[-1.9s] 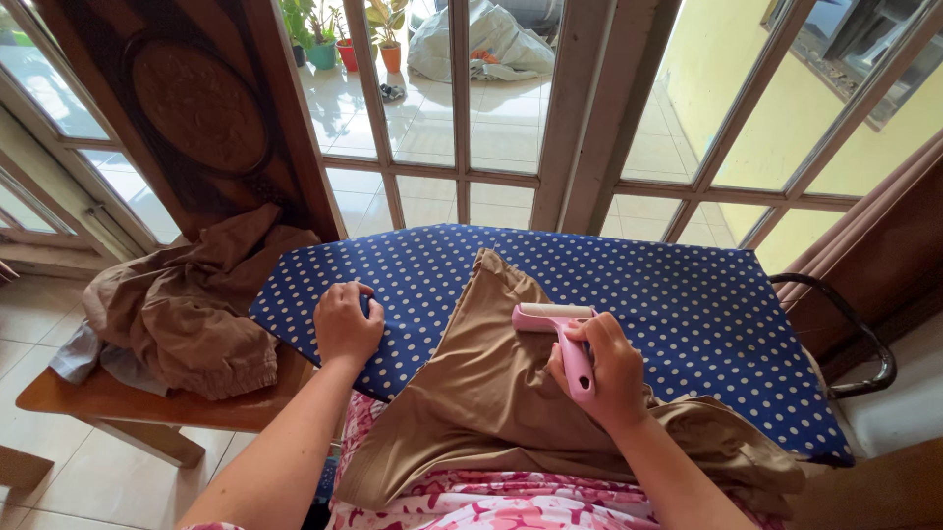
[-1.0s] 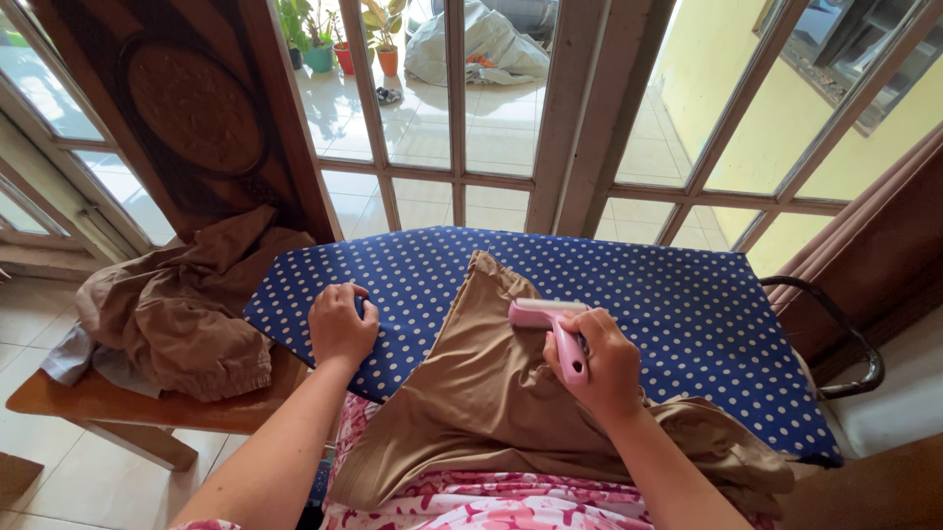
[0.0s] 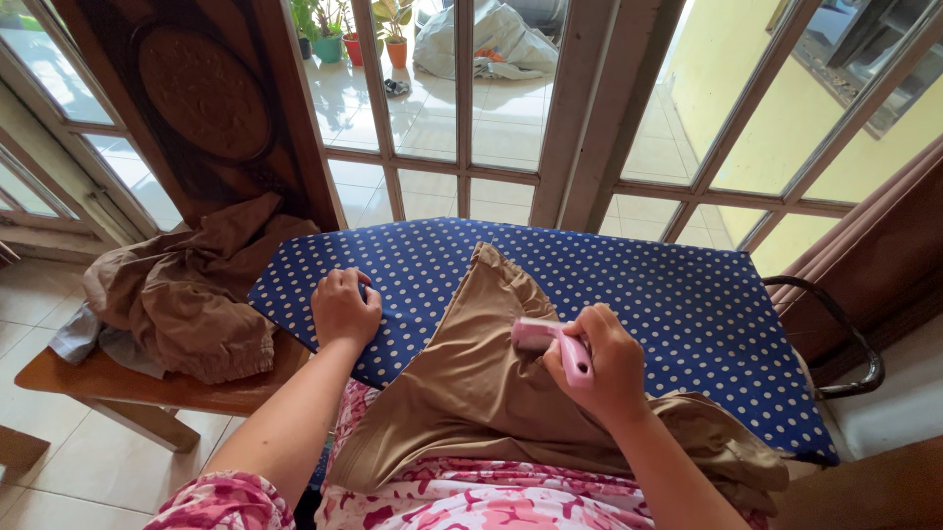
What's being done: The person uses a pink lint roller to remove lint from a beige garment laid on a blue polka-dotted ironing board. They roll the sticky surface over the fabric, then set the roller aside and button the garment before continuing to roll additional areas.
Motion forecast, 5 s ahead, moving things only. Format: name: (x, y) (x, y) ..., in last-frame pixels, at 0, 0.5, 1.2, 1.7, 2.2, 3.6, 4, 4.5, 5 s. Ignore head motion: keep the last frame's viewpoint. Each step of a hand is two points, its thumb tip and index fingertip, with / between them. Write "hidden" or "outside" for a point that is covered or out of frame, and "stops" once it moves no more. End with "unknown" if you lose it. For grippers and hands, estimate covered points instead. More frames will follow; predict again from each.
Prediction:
pink lint roller: (561, 344) (558, 344) (557, 327) (558, 328) (558, 327) (511, 368) (512, 353) (522, 360) (522, 345)
right hand: (555, 339)/(571, 331) (556, 337)/(573, 331) (549, 329)/(567, 320) (550, 330)/(568, 323) (551, 329)/(568, 320) (500, 372)/(512, 357) (505, 369)/(516, 354) (515, 370)/(524, 353) (513, 360)/(523, 341)

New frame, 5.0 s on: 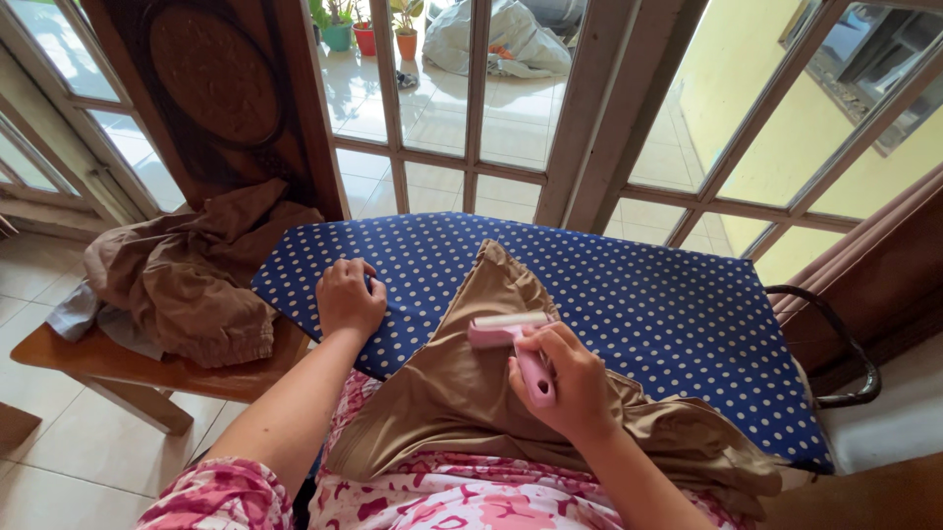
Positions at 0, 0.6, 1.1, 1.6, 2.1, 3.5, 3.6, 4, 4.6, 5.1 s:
pink lint roller: (523, 347) (523, 363) (523, 345) (519, 331) (513, 325) (510, 306) (510, 313) (519, 285) (568, 318) (497, 295)
plain khaki garment: (495, 393) (495, 393) (495, 393) (495, 393) (495, 393) (495, 393) (495, 393) (503, 386) (503, 401) (231, 231)
left hand: (373, 279)/(368, 273) (373, 281)/(367, 273) (373, 280)/(367, 274) (374, 279)/(367, 273) (374, 281)/(367, 275) (373, 281)/(367, 275) (376, 277)/(371, 270) (466, 353)/(440, 326) (492, 458)/(486, 450) (189, 258)/(181, 253)
right hand: (513, 361)/(525, 343) (512, 367)/(527, 353) (513, 354)/(527, 337) (509, 350)/(522, 324) (506, 341)/(517, 318) (502, 320)/(517, 303) (502, 324)/(517, 308) (512, 301)/(523, 281) (578, 320)/(585, 306) (513, 296)/(520, 282)

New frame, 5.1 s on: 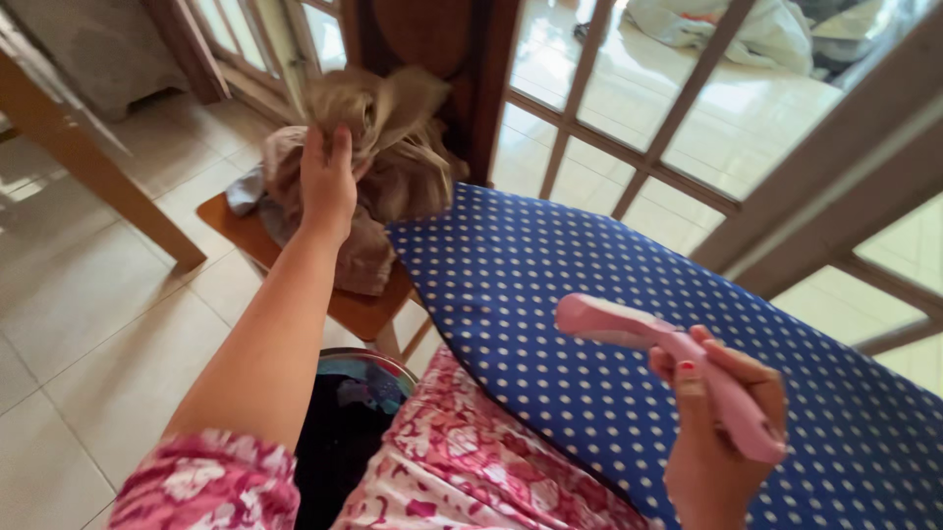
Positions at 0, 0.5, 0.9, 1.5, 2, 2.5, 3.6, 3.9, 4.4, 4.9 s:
pink lint roller: (666, 350) (513, 342) (449, 352) (417, 359) (416, 361) (421, 366) (547, 396) (840, 403) (940, 487) outside
plain khaki garment: (380, 132) (411, 133) stops
beige checked collared blouse: hidden hidden hidden (335, 428) (333, 437) (331, 433) (379, 353) (524, 286) (615, 391) (667, 427)
lime green cloth: (281, 425) (281, 425) (281, 425) (311, 448) (329, 465) (329, 465) (329, 465) hidden hidden hidden
left hand: (339, 134)/(335, 124) (388, 324)/(390, 303) (353, 440)/(337, 397) (394, 460)/(385, 409) (336, 449)/(295, 430) (329, 402)/(332, 400) (358, 297)/(396, 304) (770, 304)/(810, 300) outside (623, 407)/(642, 359)
right hand: (690, 365)/(710, 350) (538, 352)/(542, 331) (478, 364)/(470, 335) (443, 388)/(437, 362) (441, 393)/(436, 365) (444, 397)/(437, 369) (574, 431)/(568, 401) (895, 493)/(888, 443) outside (849, 454)/(855, 428)

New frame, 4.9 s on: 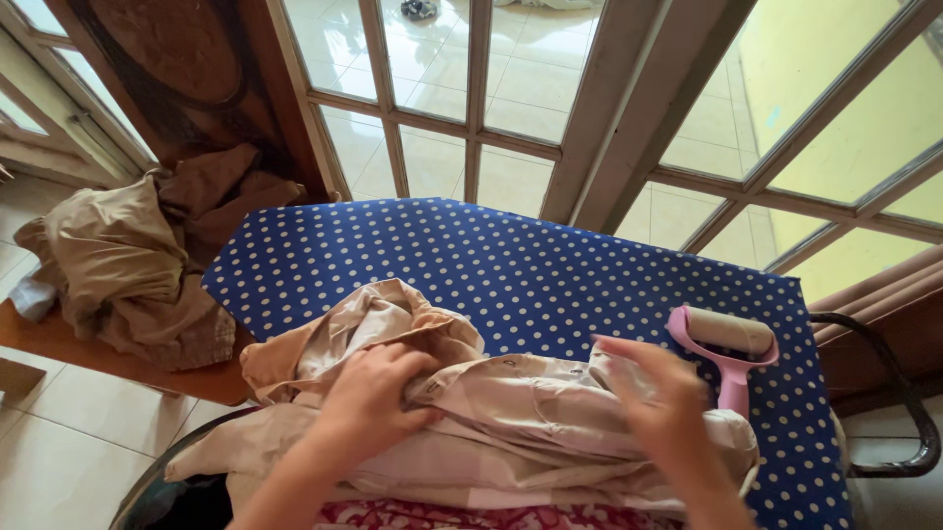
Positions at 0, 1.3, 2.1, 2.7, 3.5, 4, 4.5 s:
beige checked collared blouse: (471, 412) (521, 394) (528, 297) (533, 319) (541, 351) (555, 349) (543, 338)
left hand: (439, 411)/(439, 362) (460, 310)/(447, 294) (428, 256)/(394, 209) (398, 328)/(401, 320) (429, 354)/(418, 343) (557, 352)/(557, 343) (459, 364)/(419, 278)
right hand: (610, 365)/(607, 342) (735, 314)/(724, 298) (587, 341)/(610, 312) (640, 413)/(635, 405) (559, 263)/(543, 277) (659, 281)/(684, 269) (687, 279)/(683, 281)

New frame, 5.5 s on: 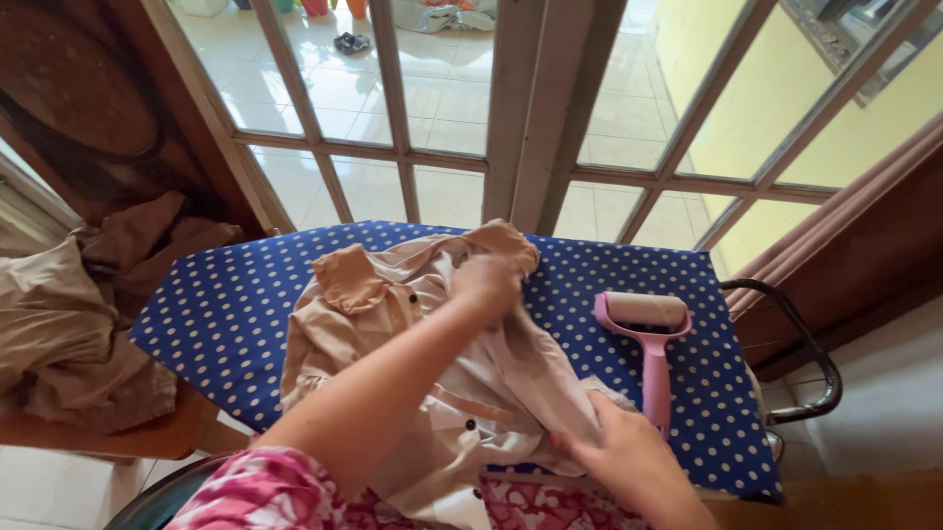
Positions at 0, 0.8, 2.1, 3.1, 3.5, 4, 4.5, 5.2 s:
beige checked collared blouse: (457, 368) (507, 365) (473, 370) (423, 372) (425, 365) stops
left hand: (511, 276)/(505, 279) (458, 205)/(474, 206) (452, 203)/(466, 210) (362, 332)/(345, 323) (363, 327)/(360, 324) (387, 303)/(388, 304) stops
right hand: (561, 432)/(577, 393) (700, 347)/(730, 363) (667, 431)/(666, 420) (416, 279)/(432, 278) (427, 277)/(433, 274) (386, 304)/(388, 295) (396, 302)/(399, 301) (395, 312)/(396, 304)

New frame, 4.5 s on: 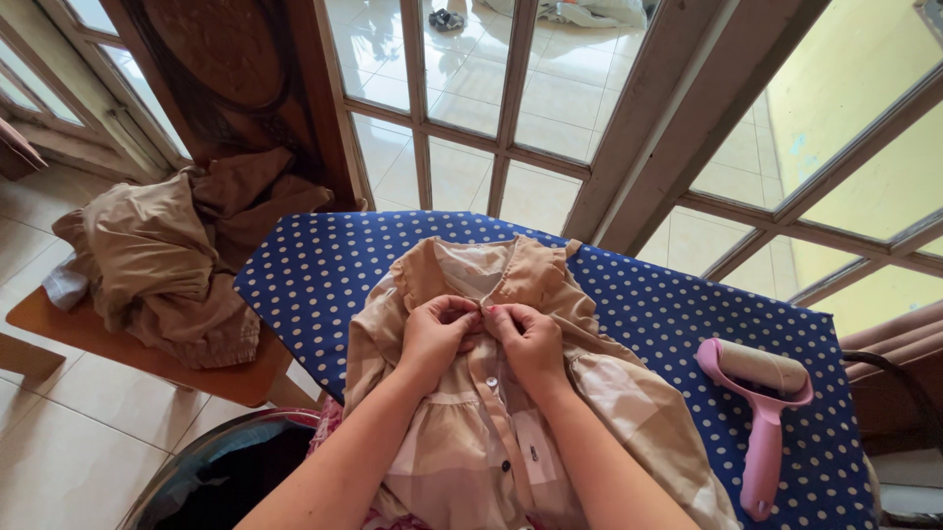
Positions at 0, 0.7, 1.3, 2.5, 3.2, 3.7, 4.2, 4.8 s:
left hand: (475, 312)/(476, 310) (473, 312)/(471, 306) (499, 366)/(495, 358) (497, 381)/(497, 380) (497, 379)/(497, 379) (492, 377)/(495, 374) stops
right hand: (491, 312)/(491, 310) (487, 322)/(489, 313) (516, 373)/(521, 367) (512, 383)/(517, 376) (512, 386)/(513, 380) (509, 382)/(507, 385) (507, 385)/(508, 377) (502, 390)/(511, 391)

